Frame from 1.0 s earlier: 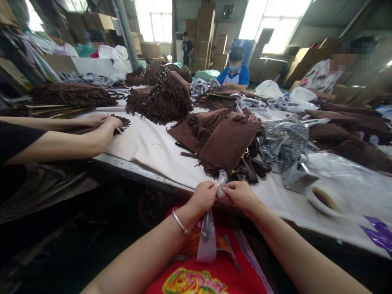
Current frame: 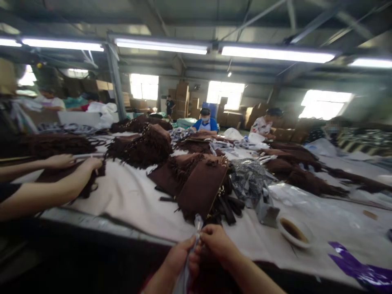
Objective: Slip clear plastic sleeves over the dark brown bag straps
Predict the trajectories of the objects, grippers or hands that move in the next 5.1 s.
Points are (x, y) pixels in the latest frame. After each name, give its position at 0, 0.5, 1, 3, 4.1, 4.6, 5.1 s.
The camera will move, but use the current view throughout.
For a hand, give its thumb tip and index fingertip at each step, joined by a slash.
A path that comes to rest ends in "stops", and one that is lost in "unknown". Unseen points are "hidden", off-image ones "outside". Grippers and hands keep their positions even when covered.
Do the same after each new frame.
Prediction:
dark brown fringed bag with wrist strap: (201, 186) (202, 186) (200, 187) (208, 193) (203, 192) (206, 188) (213, 195)
clear plastic sleeve: (190, 261) outside (196, 281) outside hidden (181, 234) (181, 234)
left hand: (201, 233)/(201, 240) (197, 238)/(201, 250) (192, 240)/(194, 249) (214, 276)/(219, 275) (191, 192)/(184, 189) (208, 174)/(203, 174) (199, 240)/(207, 254)
right hand: (202, 234)/(201, 238) (195, 239)/(197, 241) (198, 240)/(198, 241) (211, 244)/(212, 253) unknown

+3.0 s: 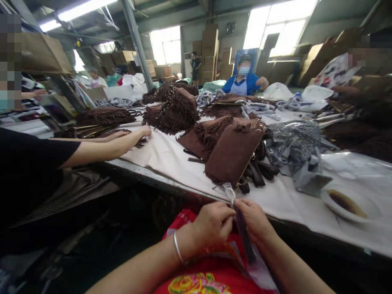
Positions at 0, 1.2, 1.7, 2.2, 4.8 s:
clear plastic sleeve: (246, 237) hidden (204, 192) stops
left hand: (233, 219)/(238, 220) (215, 154)/(208, 153) (234, 136)/(228, 136) (221, 193)/(228, 204) unknown

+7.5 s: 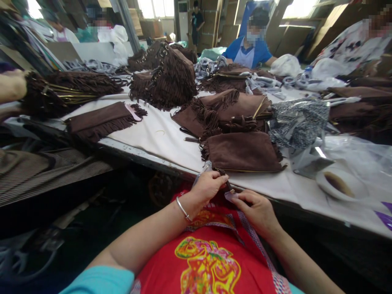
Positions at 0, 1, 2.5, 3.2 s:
small clear plastic wrapper: (231, 197) (220, 194) (217, 183) (214, 182)
left hand: (229, 177)/(225, 185) (221, 188)/(220, 190) (221, 179)/(219, 186) (218, 187)/(216, 184)
right hand: (233, 199)/(231, 199) (223, 184)/(219, 189) (227, 183)/(219, 179) (219, 182)/(216, 185)

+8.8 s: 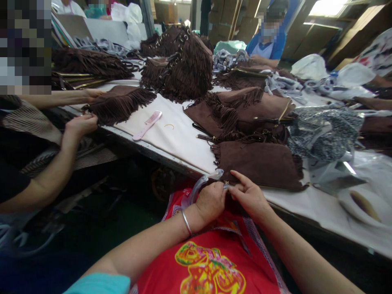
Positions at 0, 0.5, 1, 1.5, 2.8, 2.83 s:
small clear plastic wrapper: (227, 187) (225, 187) (228, 189) (230, 192) stops
left hand: (226, 190)/(225, 193) (225, 190)/(223, 186) (224, 191)/(224, 193) (231, 191)/(230, 201) (230, 196)/(229, 208) (230, 195)/(229, 207)
right hand: (228, 187)/(231, 172) (229, 185)/(233, 173) (235, 192)/(238, 176) (237, 195)/(243, 183) (230, 195)/(224, 194) (230, 194)/(224, 193)

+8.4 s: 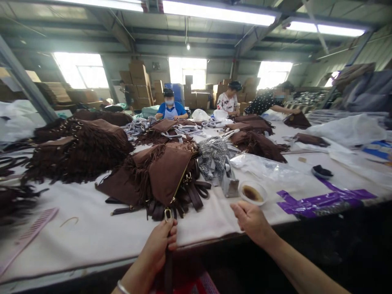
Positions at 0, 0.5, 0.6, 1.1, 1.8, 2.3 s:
dark brown fringed bag with wrist strap: (170, 171) (166, 172) (166, 172) (161, 172) (161, 178) (168, 175)
clear plastic sleeve: hidden hidden hidden (211, 157) (200, 195) (187, 242)
right hand: (231, 206)/(239, 222) (213, 167)/(211, 167) (211, 166)/(210, 167) (211, 164)/(208, 170) (198, 199)/(208, 206) (195, 204)/(199, 213)

